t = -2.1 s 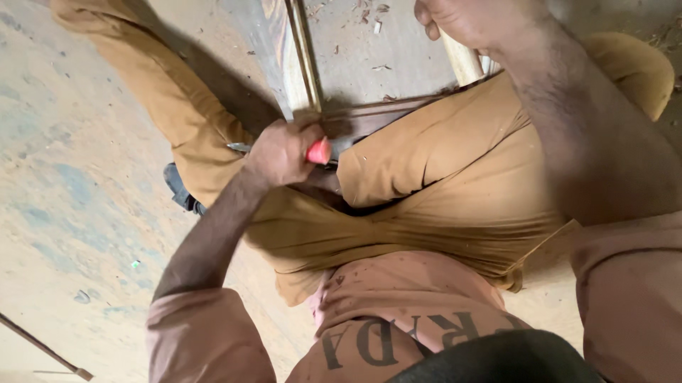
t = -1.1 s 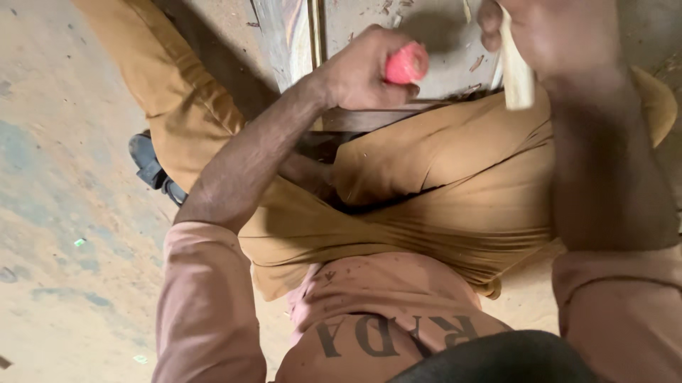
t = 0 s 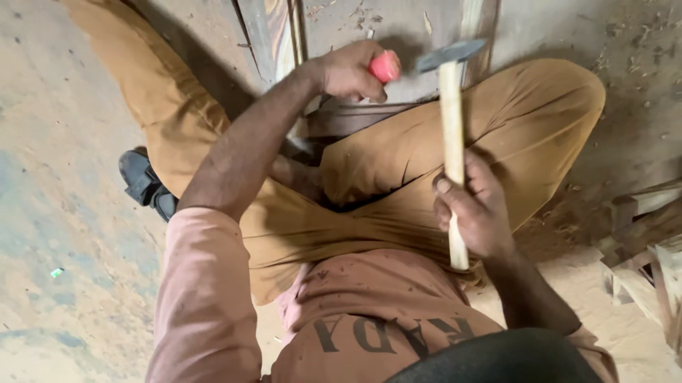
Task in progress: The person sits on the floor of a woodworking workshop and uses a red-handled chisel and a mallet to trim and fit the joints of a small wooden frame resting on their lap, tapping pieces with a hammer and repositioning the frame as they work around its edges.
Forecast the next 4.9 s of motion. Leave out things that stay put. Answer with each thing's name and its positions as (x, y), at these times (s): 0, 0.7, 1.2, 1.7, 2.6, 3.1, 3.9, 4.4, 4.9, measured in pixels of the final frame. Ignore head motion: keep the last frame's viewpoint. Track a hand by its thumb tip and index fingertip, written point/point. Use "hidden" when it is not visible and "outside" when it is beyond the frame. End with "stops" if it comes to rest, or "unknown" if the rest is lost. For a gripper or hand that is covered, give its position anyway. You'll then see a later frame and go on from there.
red-handled chisel: (377, 71) (239, 62) (276, 75) (297, 63) (346, 78) (320, 121) (302, 151) (318, 172) (237, 128)
wooden-handled hammer: (453, 144) (435, 27) (421, 24) (409, 29) outside outside (363, 73) hidden hidden
left hand: (383, 98)/(390, 85) (259, 40)/(255, 37) (307, 69)/(296, 73) (324, 56)/(307, 63) (362, 79)/(346, 74) (343, 113)/(338, 112) (318, 157)/(314, 150) (343, 221)/(338, 222) (208, 130)/(219, 124)
right hand: (442, 187)/(442, 158) (417, 25)/(419, 32) (423, 33)/(421, 14) (427, 58)/(424, 19) (524, 119)/(525, 107) (437, 17)/outside (321, 47)/(329, 2) unknown

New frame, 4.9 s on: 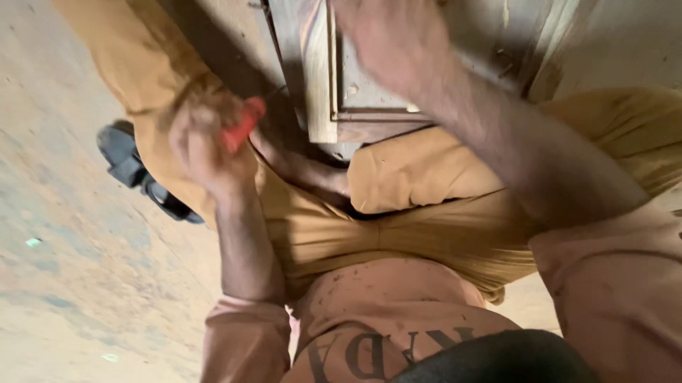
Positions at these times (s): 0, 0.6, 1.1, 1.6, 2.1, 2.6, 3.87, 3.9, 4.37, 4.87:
red-handled chisel: (247, 119) (267, 92) (267, 85) (277, 76) (277, 73) (268, 75) (236, 64) (236, 63) (226, 67) (226, 69)
left hand: (212, 121)/(226, 114) (250, 62)/(261, 78) (248, 50)/(258, 73) (259, 39)/(269, 67) (262, 46)/(272, 64) (245, 49)/(243, 60) (263, 49)/(248, 55) (263, 49)/(248, 57) (250, 52)/(237, 55) (255, 56)/(244, 62)
right hand: (345, 12)/(359, 14) (355, 107)/(359, 93) (369, 81)/(369, 81) (371, 103)/(366, 96) (393, 48)/(386, 30) (342, 116)/(348, 100) (346, 120)/(347, 111) (347, 122)/(346, 111) (377, 107)/(348, 101) (381, 113)/(364, 117)

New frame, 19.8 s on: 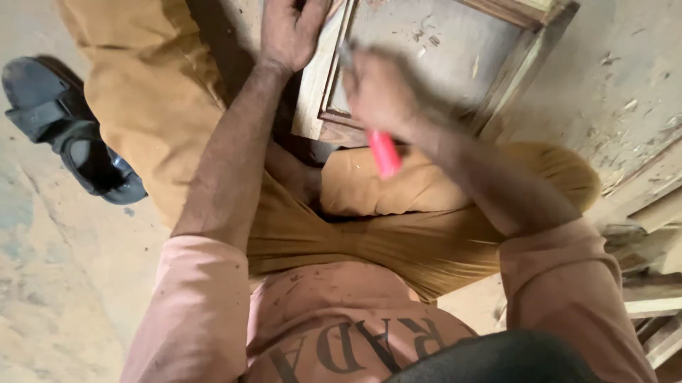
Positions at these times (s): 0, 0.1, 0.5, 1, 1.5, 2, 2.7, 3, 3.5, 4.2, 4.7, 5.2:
red-handled chisel: (370, 117) (360, 155) (365, 149) (433, 71) (474, 55) (507, 153) (189, 27) (179, 40) (121, 101) (152, 111) (162, 40) outside
small square wooden frame: hidden (423, 58) (413, 53) (416, 39) (440, 23) (581, 117) (597, 107) stops
right hand: (350, 81)/(351, 81) (340, 122)/(339, 123) (325, 123)/(330, 121) (409, 33)/(413, 10) (459, 10)/(473, 6) (537, 116)/(532, 106) (356, 46)/(421, 44) (368, 5)/outside (436, 7)/outside (420, 20)/outside (334, 40)/outside (505, 12)/(555, 23)

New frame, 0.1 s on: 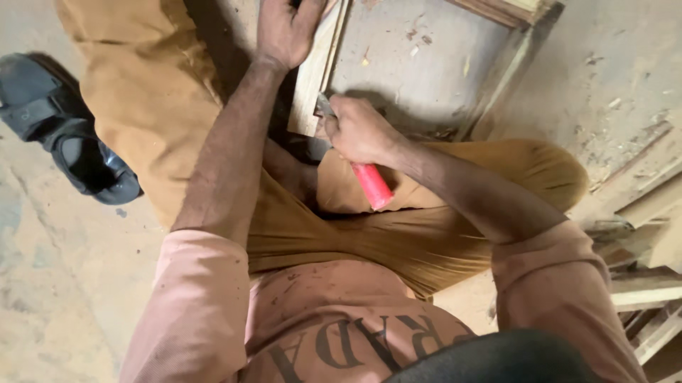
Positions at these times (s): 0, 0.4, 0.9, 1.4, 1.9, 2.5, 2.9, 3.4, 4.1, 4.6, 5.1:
red-handled chisel: (355, 154) (360, 148) (426, 72) (465, 55) (499, 149) (185, 26) (175, 38) (117, 97) (148, 108) (157, 38) outside
small square wooden frame: (416, 59) (406, 53) (408, 40) (431, 25) (568, 115) (583, 106) stops
left hand: outside (311, 4)/outside (314, 78)/(296, 21) (357, 54)/(321, 30) (492, 112)/(493, 107) (203, 20)/(195, 10) (191, 34)/(194, 24) (127, 102)/(141, 76) (165, 120)/(175, 99) (178, 37)/(177, 27) outside
right hand: (335, 122)/(334, 123) (320, 122)/(325, 120) (402, 34)/(405, 12) (450, 12)/(463, 8) (527, 112)/(521, 103) (350, 47)/(413, 45) (361, 7)/outside (428, 10)/outside (412, 22)/(473, 3) (329, 40)/(350, 1) (493, 15)/(541, 26)

